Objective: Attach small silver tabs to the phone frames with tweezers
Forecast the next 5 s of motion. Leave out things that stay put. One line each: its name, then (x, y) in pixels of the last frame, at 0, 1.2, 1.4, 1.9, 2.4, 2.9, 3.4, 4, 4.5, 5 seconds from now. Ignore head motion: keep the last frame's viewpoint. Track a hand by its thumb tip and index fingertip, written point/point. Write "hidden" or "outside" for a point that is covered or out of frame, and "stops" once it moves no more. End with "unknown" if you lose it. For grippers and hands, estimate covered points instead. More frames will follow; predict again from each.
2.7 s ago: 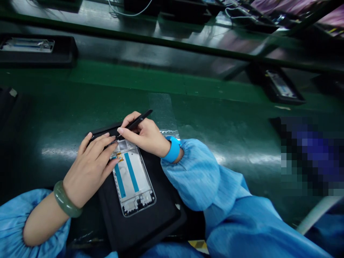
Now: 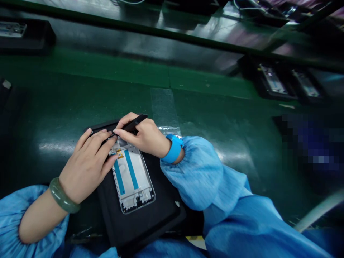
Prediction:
black tweezers: (131, 125) (132, 128) (129, 136) (133, 126) (127, 129) (129, 127) (135, 131) (135, 123) (128, 129) (132, 122)

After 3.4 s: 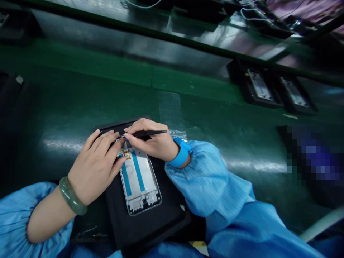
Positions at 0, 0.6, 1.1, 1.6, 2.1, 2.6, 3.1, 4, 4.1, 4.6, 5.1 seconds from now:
black tweezers: (144, 133) (144, 126) (137, 131) (141, 124) (144, 126) (137, 132) (140, 129) (149, 111) (146, 116) (185, 80) (229, 93)
black tray with phone frame: (141, 185) (141, 185) (141, 185) (141, 185) (141, 185) (141, 185) (141, 185) (143, 185) (144, 184) (146, 72) (126, 52)
black tray with phone frame: (256, 84) (256, 84) (256, 84) (256, 84) (256, 84) (256, 84) (256, 84) (256, 84) (256, 84) (256, 84) (237, 74)
left hand: (123, 157)/(125, 139) (122, 156)/(124, 139) (122, 157)/(123, 140) (122, 157)/(123, 140) (122, 157)/(123, 139) (122, 157)/(124, 140) (121, 156)/(124, 139) (120, 155)/(125, 143) (120, 155)/(125, 144) (107, 144)/(106, 127) (111, 146)/(110, 133)
right hand: (127, 136)/(127, 134) (128, 129)/(131, 128) (126, 132)/(127, 133) (126, 129)/(128, 128) (128, 129)/(130, 129) (126, 132)/(126, 134) (127, 131)/(128, 131) (141, 114)/(143, 111) (137, 120)/(140, 115) (177, 81)/(177, 90) (226, 98)/(228, 89)

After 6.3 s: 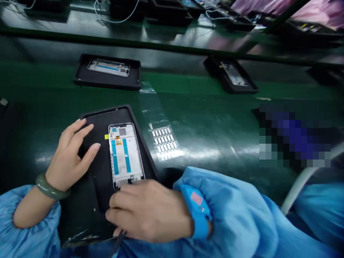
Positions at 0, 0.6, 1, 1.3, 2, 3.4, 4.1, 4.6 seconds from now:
black tweezers: (119, 241) (165, 115) (164, 115) (163, 115) (164, 113) (137, 112) (130, 122) (129, 123)
black tray with phone frame: (121, 156) (113, 166) stops
small silver tab: (151, 127) (151, 127) (151, 127) (151, 127) (145, 124) (112, 120) (107, 131) (106, 131)
left hand: (95, 145)/(94, 125) (140, 152)/(141, 137) (144, 151)/(146, 136) (144, 151)/(146, 136) (145, 150)/(145, 136) (107, 157)/(103, 139) (108, 161)/(106, 145) (107, 161)/(106, 145)
right hand: (119, 215)/(115, 206) (148, 112)/(155, 114) (145, 116)/(153, 120) (145, 117)/(152, 120) (151, 109)/(155, 115) (124, 112)/(128, 112) (112, 129)/(122, 126) (112, 130)/(120, 127)

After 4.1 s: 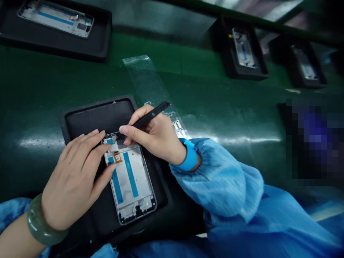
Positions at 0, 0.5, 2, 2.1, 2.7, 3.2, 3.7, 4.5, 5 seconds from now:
black tweezers: (145, 120) (143, 121) (147, 118) (150, 114) (140, 124) (138, 128) (139, 126) (135, 131) (129, 131)
left hand: (113, 166)/(111, 145) (113, 167)/(110, 146) (112, 162)/(115, 142) (112, 161)/(115, 142) (113, 161)/(114, 138) stops
right hand: (121, 132)/(132, 124) (120, 133)/(130, 125) (124, 123)/(136, 116) (126, 118)/(138, 113) (118, 130)/(125, 124) (118, 131)/(120, 131) (116, 131)/(122, 127) (114, 134)/(117, 133) (109, 136)/(112, 133)

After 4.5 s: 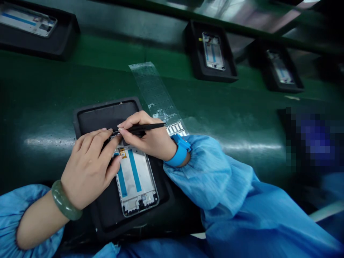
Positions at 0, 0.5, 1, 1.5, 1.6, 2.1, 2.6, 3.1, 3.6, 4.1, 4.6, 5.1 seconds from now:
black tweezers: (140, 128) (135, 128) (141, 118) (130, 139) (133, 133) (145, 137) (138, 137) (146, 124) (143, 128) (146, 125) (145, 125) (143, 127)
right hand: (121, 130)/(124, 129) (117, 132)/(120, 129) (123, 125)/(126, 123) (121, 133)/(119, 134) (122, 131)/(122, 131) (124, 136)/(126, 135) (122, 135)/(122, 136) (124, 129)/(129, 126) (123, 129)/(128, 129) (124, 127)/(129, 126) (125, 128)/(129, 127) (124, 131)/(126, 129)

